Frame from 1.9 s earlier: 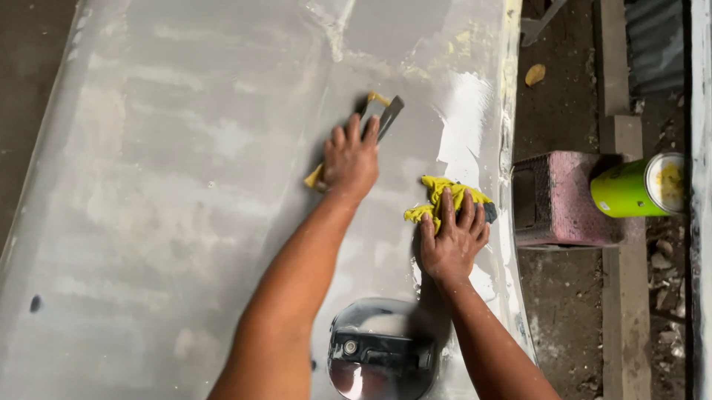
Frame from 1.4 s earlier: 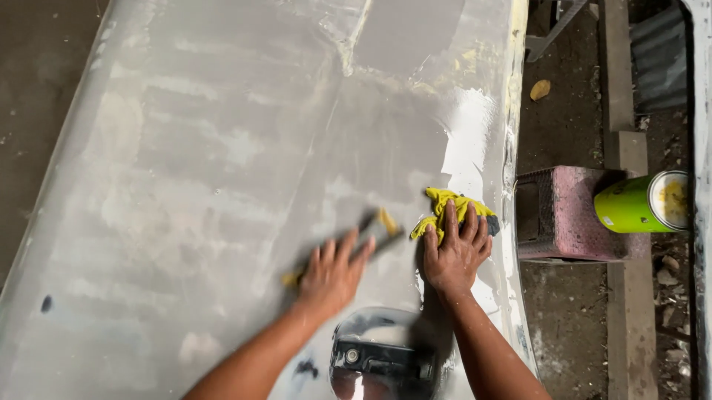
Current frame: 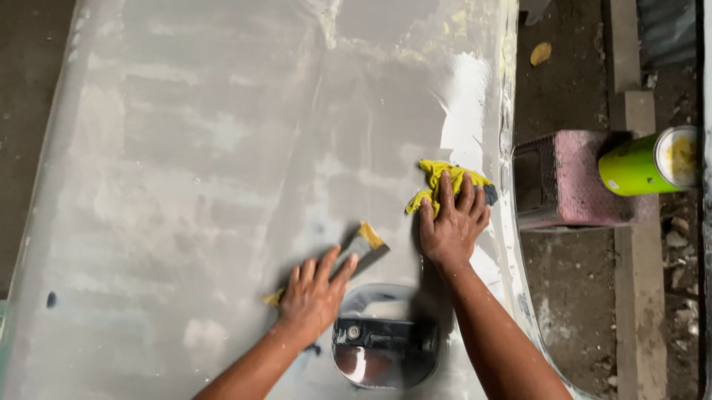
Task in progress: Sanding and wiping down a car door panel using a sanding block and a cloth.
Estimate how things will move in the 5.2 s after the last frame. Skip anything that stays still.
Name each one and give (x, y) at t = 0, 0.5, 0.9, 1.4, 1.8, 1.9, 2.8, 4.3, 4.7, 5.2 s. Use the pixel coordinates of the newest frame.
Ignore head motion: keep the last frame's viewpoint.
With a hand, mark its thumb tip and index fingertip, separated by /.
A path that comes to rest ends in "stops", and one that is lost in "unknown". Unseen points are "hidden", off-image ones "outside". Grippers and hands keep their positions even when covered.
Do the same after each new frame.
dark sanding block with yellow ends: (328, 267) (334, 146) (329, 202) (325, 229) (324, 124) (327, 105) (307, 192) (410, 227) (454, 114) (444, 219)
yellow and grey cloth: (452, 188) (454, 188) (452, 187) (452, 189) (454, 187) (455, 188) (453, 190) (472, 254) (474, 258) (478, 259)
left hand: (341, 279)/(353, 246) (353, 157)/(352, 122) (347, 219)/(352, 187) (342, 248)/(345, 216) (345, 136)/(340, 102) (348, 116)/(341, 81) (329, 201)/(320, 165) (420, 244)/(432, 214) (464, 120)/(475, 89) (447, 234)/(468, 207)
right hand: (424, 202)/(445, 173) (425, 202)/(446, 173) (425, 201)/(446, 172) (426, 203)/(447, 174) (426, 202)/(447, 174) (427, 203)/(447, 173) (425, 205)/(446, 176) (458, 282)/(463, 249) (461, 284)/(465, 251) (464, 284)/(467, 254)

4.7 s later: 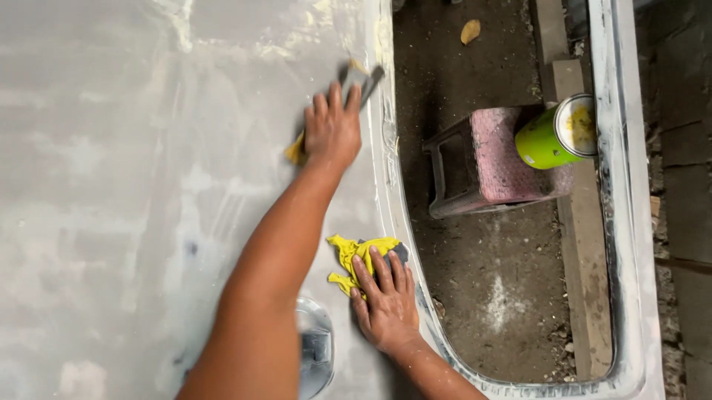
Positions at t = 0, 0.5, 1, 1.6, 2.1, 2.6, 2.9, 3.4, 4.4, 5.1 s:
dark sanding block with yellow ends: (336, 113) (334, 226) (345, 159) (354, 140) (345, 184) (349, 209) (347, 112) (343, 175) (346, 375) (406, 388)
yellow and grey cloth: (367, 263) (375, 266) (376, 270) (381, 266) (382, 269) (384, 272) (381, 270) (381, 275) outside outside
left hand: (347, 119)/(353, 85) (339, 242)/(358, 210) (355, 169)/(367, 136) (372, 148)/(387, 121) (356, 191)/(375, 162) (362, 207)/(375, 174) (364, 109)/(372, 82) (355, 178)/(371, 148) (365, 379)/(328, 333) outside
right hand: (356, 292)/(357, 258) (357, 293)/(358, 261) (359, 294)/(358, 264) (360, 293)/(358, 261) (360, 295)/(358, 263) (359, 299)/(357, 267) (360, 299)/(358, 267) (360, 301)/(358, 268) outside/(389, 364) (405, 350)/(410, 311)

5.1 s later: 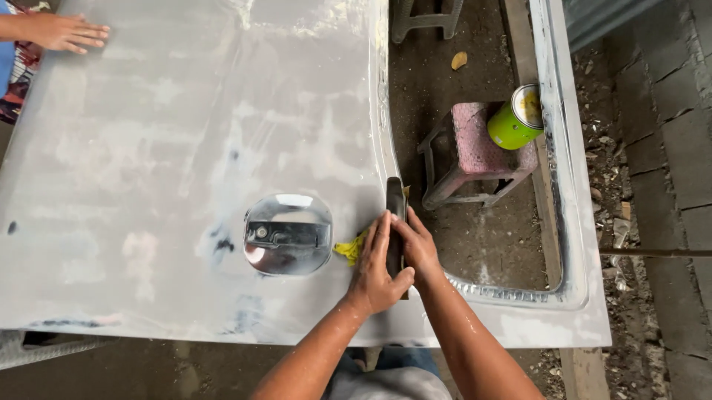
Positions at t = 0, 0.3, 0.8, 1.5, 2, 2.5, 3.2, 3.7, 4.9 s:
dark sanding block with yellow ends: (396, 233) (421, 210) (391, 180) (382, 127) (380, 104) (388, 139) (383, 103) (388, 140) (386, 130)
yellow and grey cloth: (358, 248) (373, 239) (325, 177) (316, 146) (319, 135) stops
left hand: (410, 271)/(384, 213) (393, 243)/(383, 212) (338, 175)/(331, 152) (346, 149)/(329, 118) (347, 139)/(332, 109) stops
right hand: (396, 219)/(402, 206) (423, 192)/(422, 184) (384, 165)/(392, 151) (376, 122)/(382, 109) (373, 100)/(379, 88) (379, 132)/(385, 119) (376, 93)/(383, 83) (383, 133)/(388, 121) (382, 127)/(388, 112)

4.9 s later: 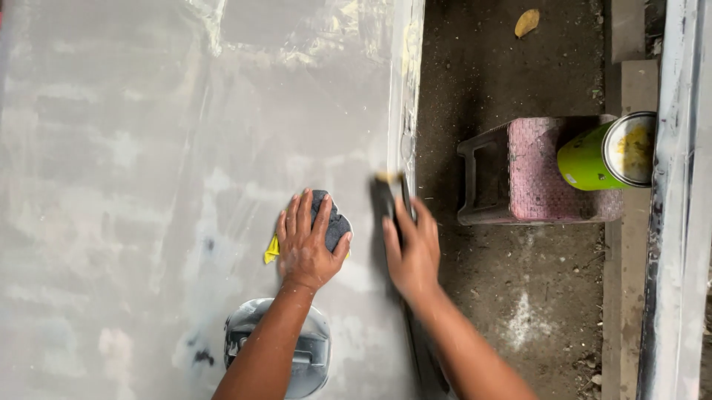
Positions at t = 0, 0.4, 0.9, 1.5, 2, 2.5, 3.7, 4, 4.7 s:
dark sanding block with yellow ends: (395, 231) (397, 119) (395, 204) (401, 260) (397, 166) (393, 254) (417, 381) (392, 278) (400, 243)
yellow and grey cloth: (311, 227) (313, 228) (312, 226) (311, 226) (311, 226) (309, 254) (314, 293) (316, 294) (303, 231)
left hand: (348, 236)/(328, 195) (347, 236)/(329, 197) (348, 235)/(328, 195) (348, 236)/(328, 196) (348, 236)/(328, 194) (348, 264)/(323, 224) (348, 302)/(327, 264) (349, 302)/(327, 264) (336, 228)/(309, 191)
right hand: (388, 226)/(400, 202) (390, 105)/(403, 88) (387, 192)/(399, 168) (392, 251)/(403, 226) (391, 153)/(404, 131) (386, 239)/(398, 214) (406, 384)/(417, 352) (381, 268)/(393, 241) (388, 233)/(402, 206)

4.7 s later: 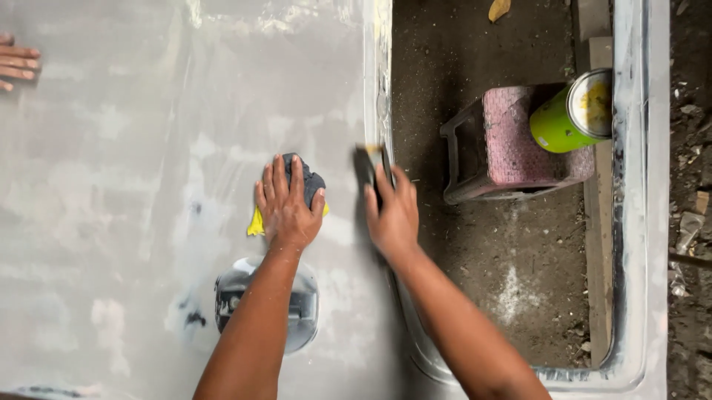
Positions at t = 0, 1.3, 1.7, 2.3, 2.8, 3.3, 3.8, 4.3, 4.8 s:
dark sanding block with yellow ends: (379, 200) (373, 123) (377, 131) (377, 142) (385, 182) (376, 147) (376, 93) (403, 305) (385, 268)
yellow and grey cloth: (290, 197) (293, 192) (295, 192) (294, 190) (295, 191) (294, 191) (292, 193) (291, 205) (317, 284)
left hand: (321, 193)/(293, 159) (324, 192)/(296, 159) (326, 192)/(299, 159) (327, 191)/(299, 158) (328, 191)/(301, 158) (328, 191)/(300, 157) (326, 193)/(299, 159) (329, 206)/(299, 169) (348, 296)/(329, 259)
right hand: (368, 191)/(379, 166) (364, 110)/(376, 90) (368, 116)/(379, 96) (369, 130)/(379, 109) (375, 162)/(388, 140) (368, 136)/(380, 114) (370, 76)/(385, 59) (392, 300)/(403, 269) (375, 258)/(387, 232)

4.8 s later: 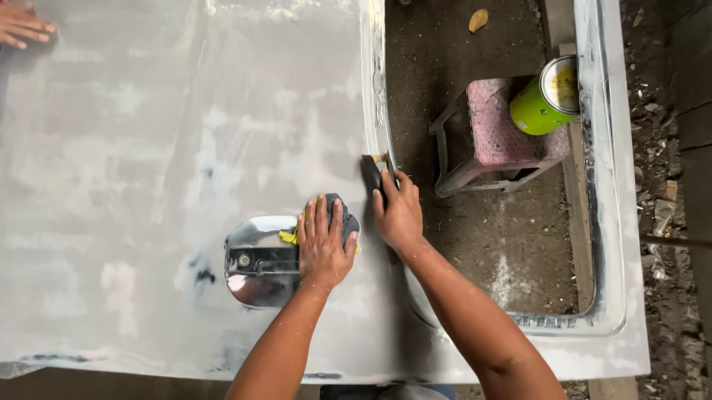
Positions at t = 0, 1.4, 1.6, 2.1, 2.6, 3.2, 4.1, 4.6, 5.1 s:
dark sanding block with yellow ends: (385, 204) (438, 258) (437, 250) (422, 255) (418, 258) (412, 231) (383, 120) (389, 145) (399, 180)
yellow and grey cloth: (324, 224) (359, 169) (371, 227) (355, 62) (289, 171) (265, 152) stops
left hand: (352, 235)/(334, 200) (403, 199)/(392, 166) (402, 256)/(397, 233) (388, 76)/(380, 49) (318, 186)/(305, 156) (305, 146)/(273, 127) stops
right hand: (376, 196)/(386, 172) (432, 256)/(439, 230) (435, 248)/(443, 223) (414, 266)/(419, 239) (408, 268)/(412, 238) (401, 232)/(408, 205) (374, 112)/(388, 91) (379, 139)/(392, 113) (389, 178)/(401, 150)

